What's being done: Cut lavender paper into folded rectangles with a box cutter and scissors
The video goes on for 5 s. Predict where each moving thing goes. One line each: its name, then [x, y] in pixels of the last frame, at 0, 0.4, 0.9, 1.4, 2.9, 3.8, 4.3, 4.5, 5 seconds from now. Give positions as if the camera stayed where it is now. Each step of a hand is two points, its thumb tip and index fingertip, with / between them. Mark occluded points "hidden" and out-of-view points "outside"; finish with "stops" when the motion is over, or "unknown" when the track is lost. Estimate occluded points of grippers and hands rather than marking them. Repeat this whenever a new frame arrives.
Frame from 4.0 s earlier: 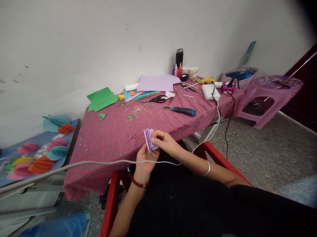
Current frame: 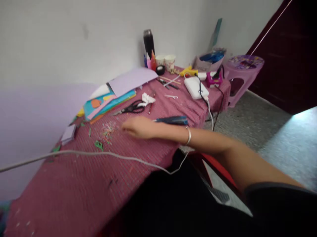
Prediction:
lavender paper sheet: hidden hidden outside outside [113, 205] [116, 206] [113, 208] [115, 204] [115, 203]
blue and black box cutter: [172, 120] [165, 118] [177, 115] stops
right hand: [129, 132]/[125, 133] [170, 126]/[167, 119] [166, 166]/[146, 153] [157, 171]/[154, 164] [154, 147]/[153, 146] [156, 149]/[154, 149] stops

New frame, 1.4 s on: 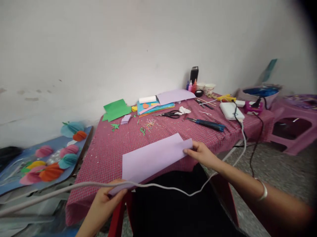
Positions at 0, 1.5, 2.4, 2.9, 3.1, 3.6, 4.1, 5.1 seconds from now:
lavender paper sheet: [154, 160] [150, 154] [157, 153] [154, 153] stops
left hand: [126, 187]/[128, 186] [124, 166]/[124, 168] [125, 166]/[122, 168] [124, 166]/[123, 167] [125, 166]/[124, 169] [126, 167]/[130, 163] [133, 164]/[130, 166] [164, 153]/[163, 154]
right hand: [184, 150]/[181, 148] [182, 141]/[181, 140] [184, 141]/[182, 142] [183, 140]/[182, 142] [183, 140]/[182, 142] [183, 141]/[182, 142] [180, 139]/[181, 141] [176, 142]/[177, 141]

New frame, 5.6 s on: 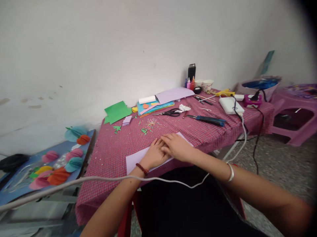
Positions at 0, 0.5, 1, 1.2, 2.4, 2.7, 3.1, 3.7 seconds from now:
lavender paper sheet: [158, 154] [159, 154] [156, 157] [156, 156] [162, 149] [159, 139] [161, 150] [160, 144]
left hand: [172, 154]/[172, 143] [146, 162]/[144, 149] [187, 167]/[179, 143] [181, 155]/[180, 143] [145, 161]/[152, 155] [145, 150]/[153, 142] [144, 165]/[151, 160] [138, 151]/[137, 155]
right hand: [163, 147]/[161, 139] [177, 155]/[176, 139] [186, 160]/[178, 139] [186, 160]/[178, 139] [166, 157]/[160, 153] [167, 140]/[160, 136] [186, 148]/[178, 146] [182, 133]/[184, 135]

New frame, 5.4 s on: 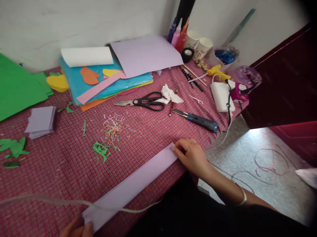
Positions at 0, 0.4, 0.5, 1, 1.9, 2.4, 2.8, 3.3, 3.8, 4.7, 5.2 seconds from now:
lavender paper sheet: [133, 185] [134, 182] [140, 178] [141, 179] [135, 183] [137, 180] [139, 178] [142, 177] [147, 177] [138, 185] [136, 181]
right hand: [174, 147]/[176, 151] [173, 147]/[176, 151] [173, 148]/[176, 151] [172, 149]/[177, 152] [173, 147]/[176, 151] [170, 149]/[169, 152] [168, 176]/[159, 160] [162, 193]/[153, 167] [183, 175]/[180, 150] [136, 219]/[126, 187] [173, 181]/[170, 151]

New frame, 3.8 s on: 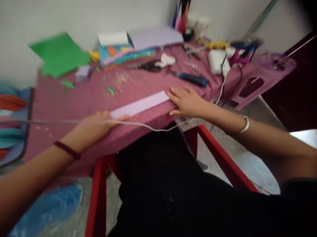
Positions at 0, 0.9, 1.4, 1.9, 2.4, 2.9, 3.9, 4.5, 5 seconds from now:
lavender paper sheet: [139, 106] [133, 114] [132, 112] [136, 110] [130, 115] [133, 116] [114, 119] [118, 119] [119, 118]
blue and black box cutter: [191, 78] [191, 78] [191, 78] [191, 78] [191, 78] [191, 78] [187, 101] [182, 116] [178, 115]
left hand: [109, 125]/[124, 120] [127, 129]/[126, 114] [109, 140]/[102, 125] [122, 121]/[120, 107] [130, 131]/[130, 128] [125, 131]/[127, 119] [116, 129]/[118, 125] [119, 134]/[118, 128] [126, 132]/[127, 129]
right hand: [169, 115]/[167, 94] [127, 135]/[124, 112] [160, 118]/[161, 99] [158, 107]/[152, 95] unknown

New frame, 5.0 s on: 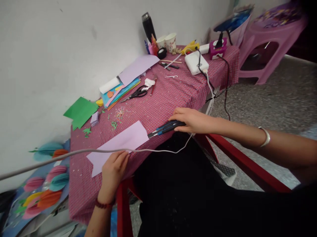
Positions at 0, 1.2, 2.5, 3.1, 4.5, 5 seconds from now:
lavender paper sheet: [119, 147] [118, 143] [124, 145] [124, 146] [127, 143] [127, 142]
blue and black box cutter: [167, 128] [160, 113] [166, 118] [161, 122] [150, 133] [147, 138]
left hand: [128, 157]/[129, 153] [140, 137]/[143, 137] [143, 133]/[146, 123] [144, 133]/[146, 123] [126, 141]/[128, 131] unknown
right hand: [175, 129]/[169, 123] [165, 114]/[159, 112] [171, 120]/[163, 117] [165, 124]/[159, 122] [157, 134]/[150, 132] [152, 140]/[145, 138]

